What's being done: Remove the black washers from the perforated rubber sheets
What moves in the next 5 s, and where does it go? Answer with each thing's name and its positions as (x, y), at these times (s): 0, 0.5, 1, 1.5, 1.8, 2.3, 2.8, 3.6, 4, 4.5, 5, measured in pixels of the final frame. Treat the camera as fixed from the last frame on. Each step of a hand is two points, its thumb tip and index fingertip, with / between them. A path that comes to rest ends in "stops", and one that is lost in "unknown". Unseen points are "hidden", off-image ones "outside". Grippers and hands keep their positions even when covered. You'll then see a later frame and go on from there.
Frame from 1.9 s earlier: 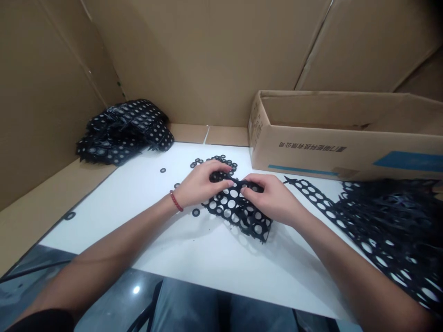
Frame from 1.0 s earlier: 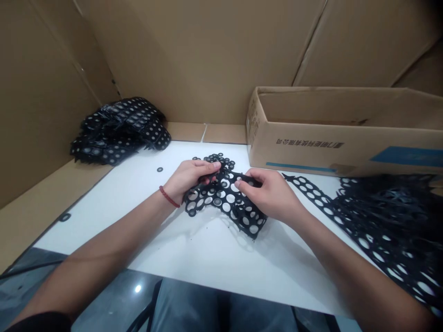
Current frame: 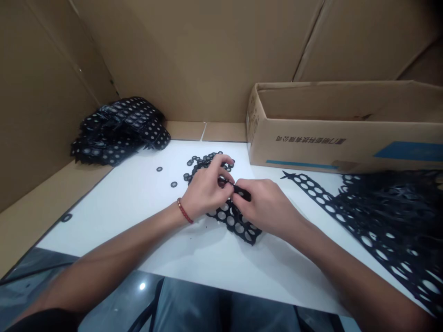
black perforated rubber sheet: (232, 212) (228, 201) (234, 210) (231, 205) (226, 198) (232, 196) (230, 196) (228, 198) (225, 196) (233, 205) (238, 201)
left hand: (227, 184)/(234, 173) (232, 180)/(220, 185) (239, 190)/(240, 185) (223, 180)/(232, 173) (232, 182)/(230, 180) (237, 179)/(218, 180) (237, 183)/(221, 185) (236, 183)/(228, 184) (227, 174)/(220, 172) (239, 184)/(238, 186) (233, 182)/(242, 182)
right hand: (238, 193)/(242, 202) (240, 190)/(247, 197) (241, 193)/(241, 174) (241, 188)/(238, 193) (245, 182)/(243, 188) (244, 181)/(246, 186) (243, 182)/(246, 187) (243, 182)/(244, 187) (242, 186)/(246, 192) (246, 193)/(246, 197) (249, 186)/(245, 192)

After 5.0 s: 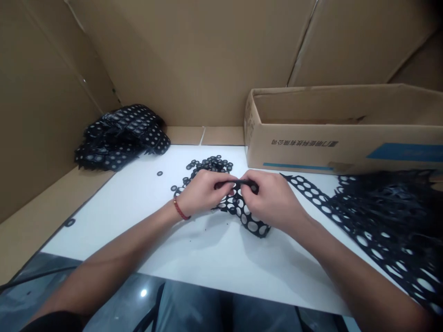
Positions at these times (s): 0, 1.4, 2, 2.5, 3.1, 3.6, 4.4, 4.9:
black perforated rubber sheet: (235, 203) (230, 213) (230, 206) (230, 209) (233, 209) (233, 206) (231, 196) (229, 197)
left hand: (230, 185)/(239, 185) (231, 191)/(224, 197) (227, 188)/(210, 196) (227, 187)/(211, 190) (235, 191)/(240, 189) (231, 183)/(236, 181) (234, 179)/(228, 181) (233, 182)/(224, 188)

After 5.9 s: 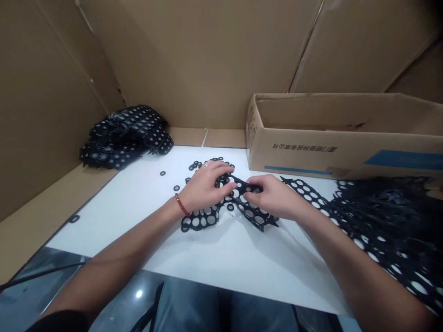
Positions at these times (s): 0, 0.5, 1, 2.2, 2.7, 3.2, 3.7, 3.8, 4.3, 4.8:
black perforated rubber sheet: (231, 196) (229, 195) (231, 196) (226, 200) (223, 200) (224, 198) (222, 195) (221, 196) (223, 200) (217, 204)
left hand: (236, 185)/(236, 174) (232, 181)/(238, 179) (233, 186)/(239, 187) (230, 183)/(224, 188) (231, 183)/(236, 180) (228, 181)/(227, 182) (224, 176)/(217, 174) (223, 177)/(218, 176) (238, 187)/(240, 182) (229, 181)/(237, 179)
right hand: (247, 196)/(248, 198) (245, 187)/(248, 195) (245, 184)/(246, 191) (242, 191)/(245, 198) (244, 189)/(243, 196) (244, 186)/(245, 194) (244, 186)/(251, 194) (246, 190)/(247, 194) (244, 189)/(245, 195) (239, 188)/(242, 197)

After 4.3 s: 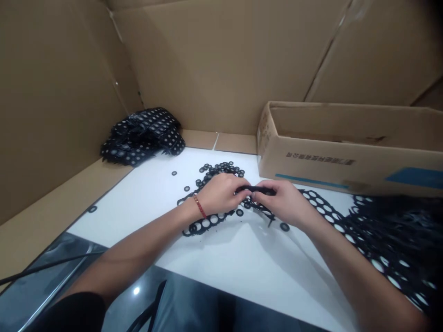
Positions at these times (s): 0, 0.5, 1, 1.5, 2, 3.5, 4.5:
black perforated rubber sheet: (232, 205) (226, 208) (228, 203) (227, 200) (228, 206) (226, 201) (225, 199)
left hand: (248, 193)/(250, 188) (239, 186)/(248, 184) (242, 191)/(251, 189) (241, 183)/(230, 188) (235, 192)/(248, 194) (239, 186)/(235, 185) (226, 172)/(225, 180)
right hand: (254, 195)/(255, 201) (249, 194)/(252, 203) (253, 191)/(249, 195) (252, 190)/(252, 198) (248, 196)/(244, 202) (251, 194)/(247, 197) (257, 193)/(255, 200)

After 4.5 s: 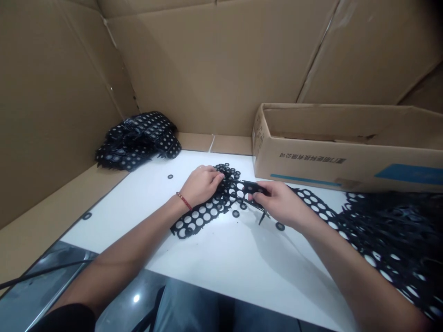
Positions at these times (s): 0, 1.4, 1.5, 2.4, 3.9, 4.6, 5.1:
left hand: (222, 173)/(222, 181) (231, 184)/(238, 186) (233, 186)/(237, 187) (242, 190)/(242, 196) (238, 189)/(237, 190) (243, 190)/(240, 191) (241, 193)/(238, 196)
right hand: (253, 194)/(251, 201) (246, 195)/(243, 199) stops

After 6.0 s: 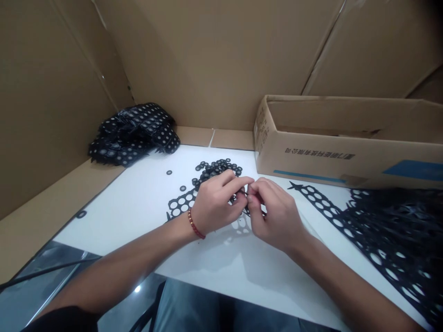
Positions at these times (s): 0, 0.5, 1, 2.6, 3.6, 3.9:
black perforated rubber sheet: (223, 205) (226, 204) (222, 214) outside hidden hidden
pile of black washers: (217, 170) (217, 170) (217, 170) (222, 183) (218, 178) (220, 170)
left hand: (238, 191)/(253, 184) (249, 184)/(244, 184) (239, 177)/(238, 177) (219, 178)/(219, 161) (213, 176)/(207, 162) (217, 168)/(212, 156)
right hand: (253, 197)/(252, 205) (260, 185)/(261, 191) (252, 190)/(248, 194) outside (217, 198)/(233, 175) (210, 183)/(222, 165)

